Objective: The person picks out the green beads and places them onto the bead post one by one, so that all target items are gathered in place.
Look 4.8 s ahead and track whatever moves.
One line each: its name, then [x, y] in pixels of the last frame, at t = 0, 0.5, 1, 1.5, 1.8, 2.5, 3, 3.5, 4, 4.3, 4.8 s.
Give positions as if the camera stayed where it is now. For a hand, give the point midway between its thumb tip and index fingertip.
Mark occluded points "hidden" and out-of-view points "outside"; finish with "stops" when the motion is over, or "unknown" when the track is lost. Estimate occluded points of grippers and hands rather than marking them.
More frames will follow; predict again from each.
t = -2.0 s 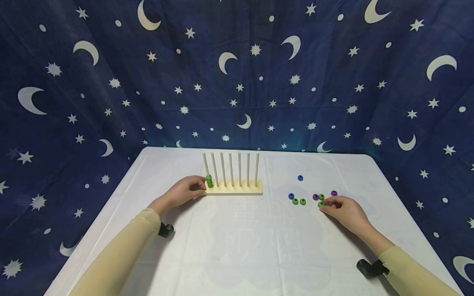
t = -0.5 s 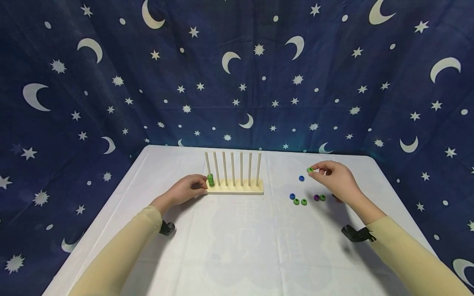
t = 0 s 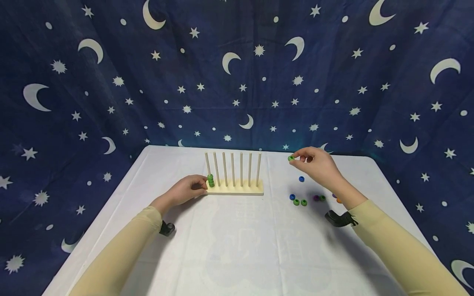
green bead: [291, 159] [278, 152] [263, 149] [251, 147] [241, 146] [222, 145] [210, 148] [206, 150] [205, 152] [210, 174] [210, 174]
right hand: [294, 161] [280, 153] [266, 150] [253, 148] [243, 148] [224, 147] [212, 148] stops

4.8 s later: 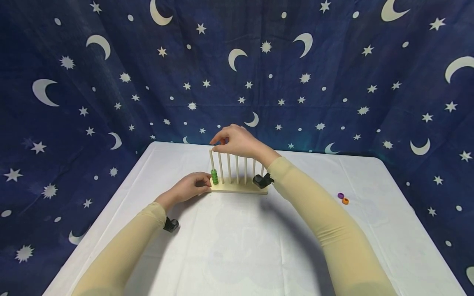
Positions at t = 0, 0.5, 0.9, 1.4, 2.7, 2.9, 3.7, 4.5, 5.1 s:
right hand: [213, 147] [235, 140] [258, 140] [279, 153] [313, 200] [315, 203] stops

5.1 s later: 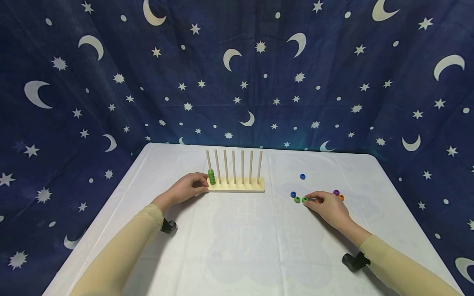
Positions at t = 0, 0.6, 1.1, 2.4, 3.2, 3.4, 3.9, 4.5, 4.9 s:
green bead: [305, 200] [309, 190] [303, 166] [240, 144] [215, 143] [212, 144] [207, 146] [206, 148] [210, 168]
right hand: [308, 202] [312, 192] [304, 168] [242, 147] [217, 144] [213, 145] [208, 147] stops

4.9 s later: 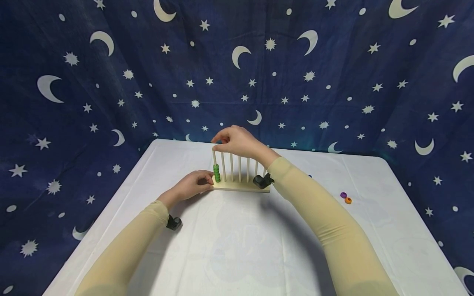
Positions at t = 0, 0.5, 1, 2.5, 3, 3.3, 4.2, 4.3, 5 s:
right hand: [213, 146] [225, 140] [252, 139] [320, 182] [334, 194] stops

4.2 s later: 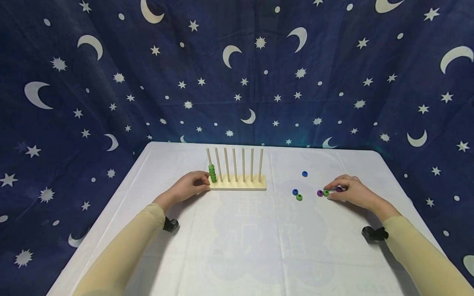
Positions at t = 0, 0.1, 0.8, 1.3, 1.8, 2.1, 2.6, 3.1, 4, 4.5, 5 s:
green bead: [327, 192] [327, 193] [326, 193] [325, 193] [327, 185] [325, 175] [306, 158] [279, 142] [240, 138] [222, 141] [211, 144]
right hand: [329, 194] [330, 194] [329, 194] [329, 194] [330, 186] [328, 177] [310, 159] [283, 143] [242, 138] [223, 141] [213, 145]

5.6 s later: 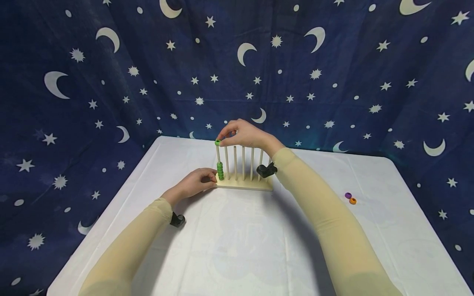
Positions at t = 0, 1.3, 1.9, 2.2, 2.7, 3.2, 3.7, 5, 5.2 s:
green bead: [218, 143] [219, 161] stops
right hand: [220, 143] [225, 140] [242, 139] [258, 144] [278, 162] [286, 181] [293, 193] [312, 203] [312, 202]

